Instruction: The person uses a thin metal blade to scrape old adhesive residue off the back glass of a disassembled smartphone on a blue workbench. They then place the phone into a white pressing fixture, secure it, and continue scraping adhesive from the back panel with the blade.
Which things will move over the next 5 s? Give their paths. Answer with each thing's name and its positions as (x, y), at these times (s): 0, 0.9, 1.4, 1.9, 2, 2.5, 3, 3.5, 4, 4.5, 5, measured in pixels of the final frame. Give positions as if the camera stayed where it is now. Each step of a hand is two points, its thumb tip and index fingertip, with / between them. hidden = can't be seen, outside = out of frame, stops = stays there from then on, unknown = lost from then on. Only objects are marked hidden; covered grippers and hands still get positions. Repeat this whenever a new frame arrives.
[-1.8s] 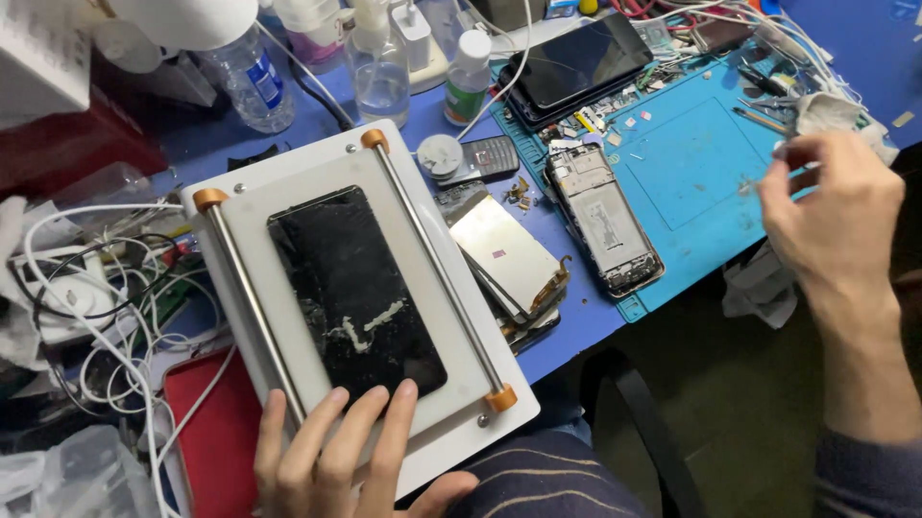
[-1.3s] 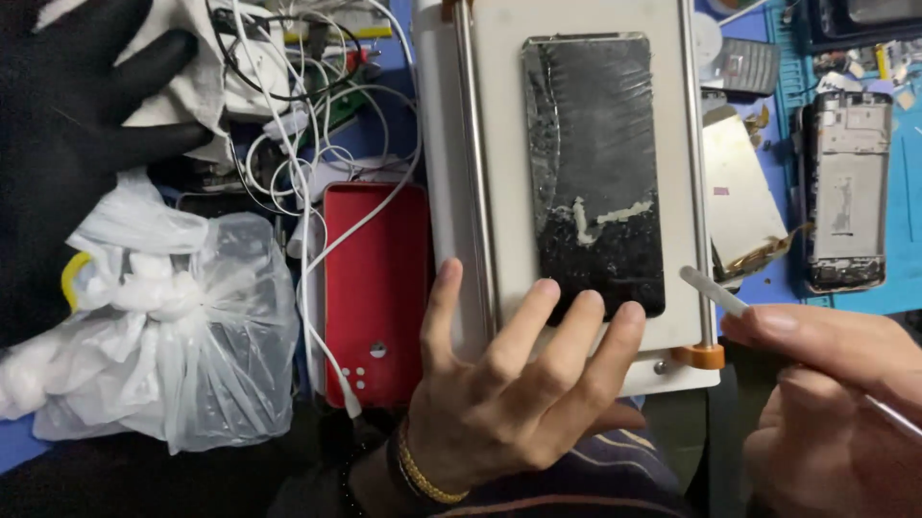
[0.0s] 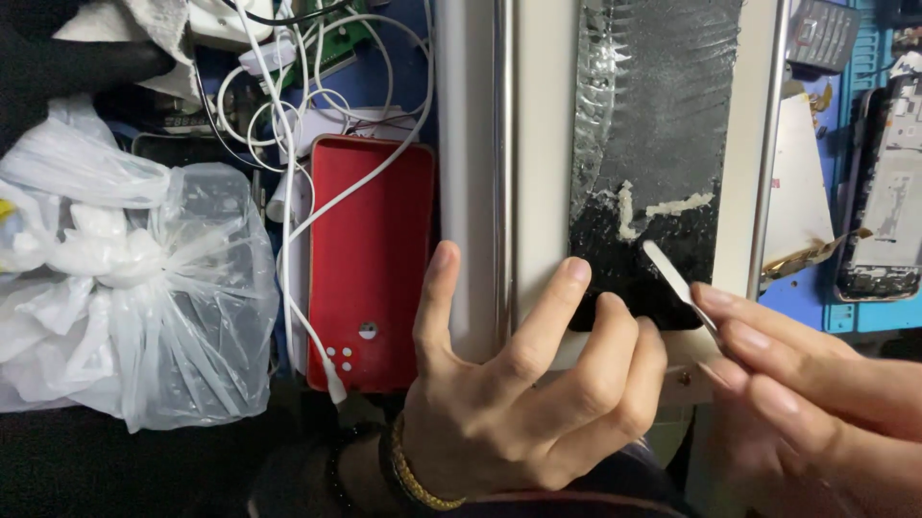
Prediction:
thin metal scraper blade with silver handle: (712, 329) (695, 331) (690, 318) (681, 316) (679, 328) (666, 335) (676, 306) (673, 328) (670, 321) (672, 334) (703, 320)
left hand: (626, 356)/(630, 334) (620, 364)/(626, 344) (627, 361)/(616, 350) (621, 361)/(613, 345) (620, 365)/(620, 344) (618, 360)/(618, 346) (616, 362)/(606, 352) (621, 361)/(613, 352) (618, 363)/(621, 348) (619, 368)/(611, 356) (615, 368)/(615, 358)
right hand: (764, 389)/(777, 365) (733, 386)/(725, 363) (700, 356)/(759, 357) (682, 367)/(740, 361) (671, 369)/(729, 371) (693, 422)/(705, 389) (721, 363)/(699, 315) (671, 380)/(711, 368) (654, 385)/(701, 365) (664, 389)/(720, 379) (722, 359)/(770, 347)

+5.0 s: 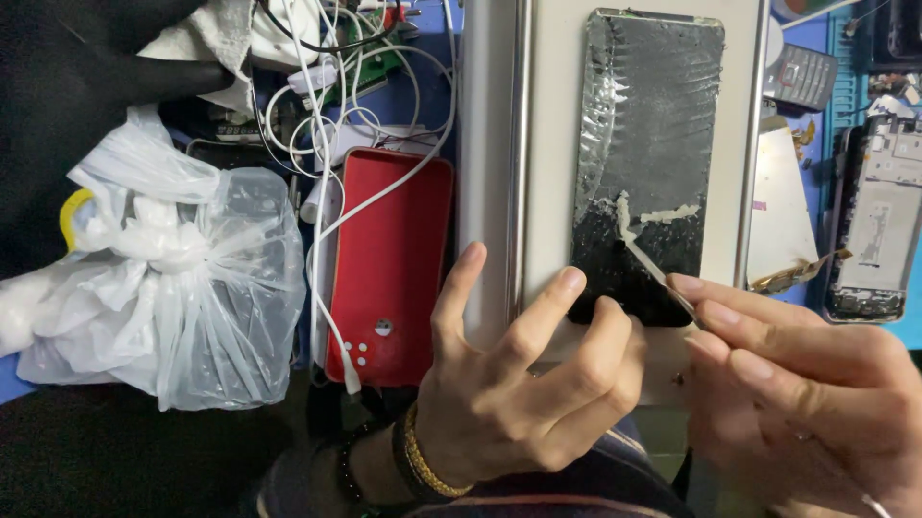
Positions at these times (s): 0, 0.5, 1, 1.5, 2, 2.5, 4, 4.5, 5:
thin metal scraper blade with silver handle: (694, 315) (685, 297) (679, 316) (696, 293) (700, 319) (701, 316) (708, 319) (690, 324) (690, 304)
left hand: (612, 356)/(613, 347) (618, 366)/(617, 351) (612, 356)/(616, 342) (612, 352)/(620, 341) (618, 351)/(638, 315) (637, 364)/(648, 308) (615, 333)/(629, 299) (616, 342)/(625, 312) (627, 344)/(633, 305)
right hand: (711, 352)/(754, 339) (674, 330)/(740, 331) (666, 372)/(722, 357) (698, 332)/(711, 321) (717, 337)/(770, 332) (730, 341)/(769, 348) (762, 356)/(735, 317) (713, 361)/(737, 345) (717, 315)/(744, 355)

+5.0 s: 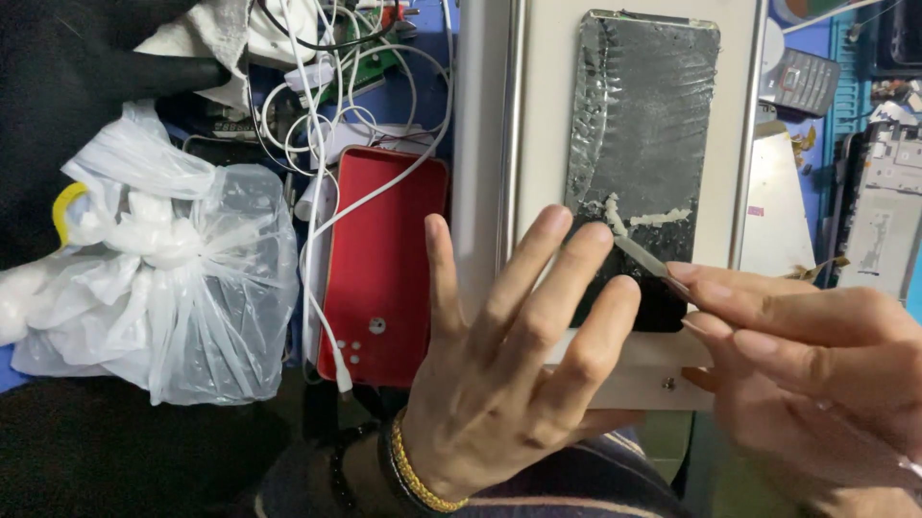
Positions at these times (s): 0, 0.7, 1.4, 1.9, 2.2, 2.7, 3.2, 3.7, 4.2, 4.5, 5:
thin metal scraper blade with silver handle: (689, 294) (685, 301) (678, 298) (676, 308) (675, 308) (667, 298) (672, 310) (669, 315) (667, 302) (668, 311) (667, 295)
left hand: (625, 330)/(630, 288) (624, 336)/(618, 296) (618, 329)/(615, 299) (619, 324)/(616, 294) (638, 341)/(619, 290) (646, 349)/(622, 285) (646, 355)/(627, 291) (675, 381)/(624, 284) (665, 374)/(624, 289) (642, 335)/(627, 288) (624, 318)/(627, 285)
right hand: (715, 304)/(741, 344) (695, 333)/(742, 345) (673, 343)/(726, 336) (665, 344)/(715, 350) (667, 366)/(720, 356) (653, 319)/(714, 348) (647, 365)/(700, 354) (655, 338)/(714, 359) (653, 309)/(712, 334) (647, 322)/(704, 348) (651, 297)/(702, 324)

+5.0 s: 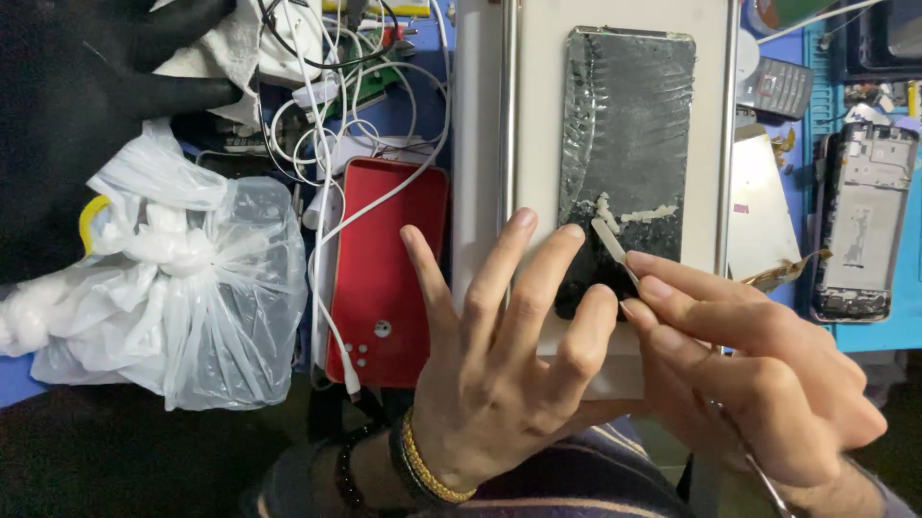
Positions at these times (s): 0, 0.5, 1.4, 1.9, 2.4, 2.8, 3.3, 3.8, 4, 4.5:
thin metal scraper blade with silver handle: (643, 294) (648, 298) (653, 315) (664, 309) (728, 301) (725, 293) (691, 301) (685, 288) (688, 306) (684, 301)
left hand: (603, 318)/(603, 285) (608, 322)/(601, 287) (600, 317)/(601, 282) (653, 384)/(600, 283) (646, 359)/(607, 277) (662, 382)/(606, 277) (590, 312)/(606, 274) (596, 315)/(605, 282) stops
right hand: (628, 296)/(676, 320) (632, 333)/(676, 332) (637, 350)/(678, 355) (656, 330)/(717, 362) (724, 294)/(783, 272) (699, 282)/(744, 320) (690, 326)/(697, 325) (675, 294)/(693, 314) (680, 325)/(673, 310) (675, 304)/(700, 329)

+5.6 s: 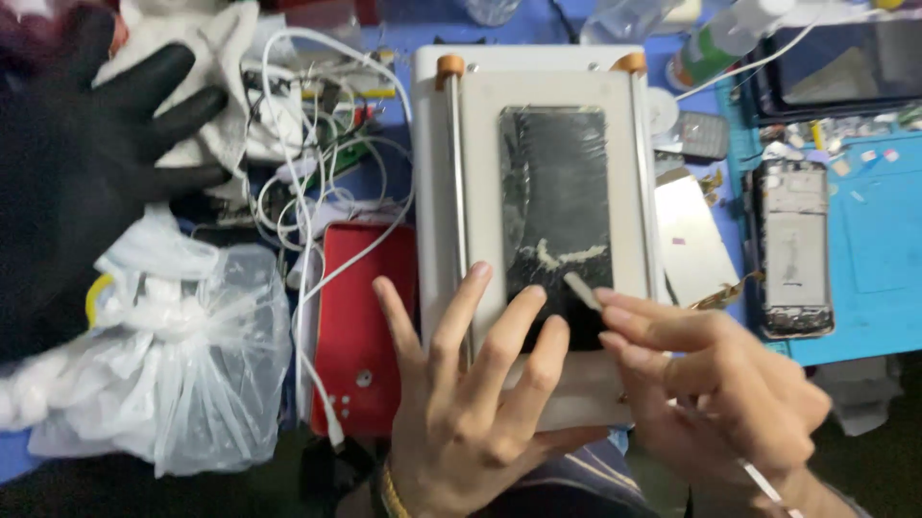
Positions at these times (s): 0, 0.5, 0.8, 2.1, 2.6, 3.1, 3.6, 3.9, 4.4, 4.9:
thin metal scraper blade with silver handle: (630, 342) (624, 326) (628, 334) (605, 303) (596, 297) (610, 312) (603, 311) (608, 314) (610, 305) (608, 302)
left hand: (613, 425)/(557, 324) (613, 416)/(551, 314) (615, 411)/(556, 308) (546, 341)/(545, 309) (602, 396)/(541, 305) (576, 364)/(544, 306) (585, 372)/(544, 306) (610, 402)/(543, 306) (607, 404)/(543, 307) (600, 392)/(542, 310)
right hand: (617, 314)/(659, 362) (612, 313)/(631, 322) (616, 317)/(637, 331) (587, 288)/(607, 306) (574, 279)/(597, 299) (606, 290)/(621, 317) (594, 288)/(614, 317) (603, 294)/(623, 321) (600, 303)/(618, 312) (594, 290)/(616, 311)

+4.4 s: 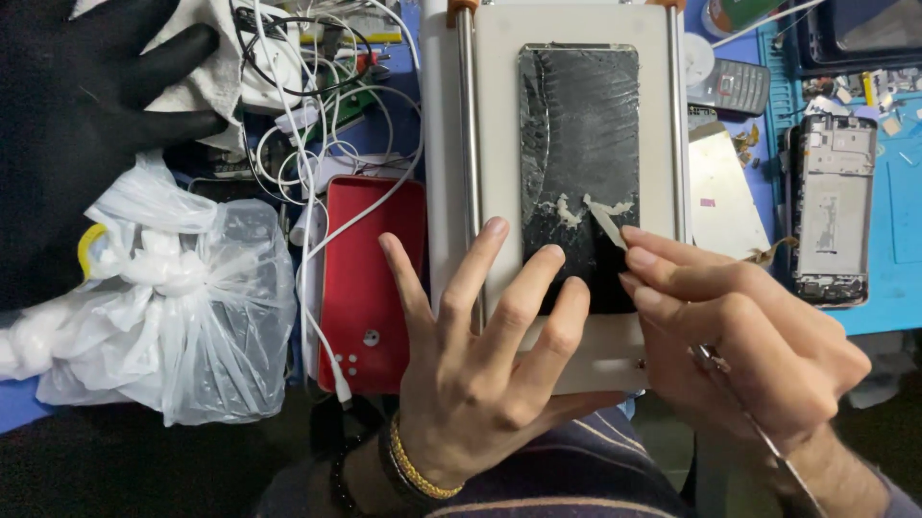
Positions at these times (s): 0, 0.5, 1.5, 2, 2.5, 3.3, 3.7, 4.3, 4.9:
thin metal scraper blade with silver handle: (653, 283) (651, 281) (696, 291) (732, 272) (663, 275) (657, 267) (670, 286) (666, 271) (649, 275)
left hand: (637, 389)/(573, 281) (628, 376)/(571, 284) (642, 401)/(597, 281) (613, 411)/(604, 279) (590, 371)/(588, 284) (579, 336)/(582, 284) (587, 337)/(585, 291) (591, 337)/(589, 291) (592, 330)/(586, 289)
right hand: (640, 281)/(662, 293) (635, 266)/(660, 291) (665, 301)/(699, 302) (732, 252)/(743, 270) (653, 259)/(705, 272) (669, 274)/(703, 290) (664, 280)/(696, 309) (663, 272)/(693, 295) (641, 293)/(669, 292)

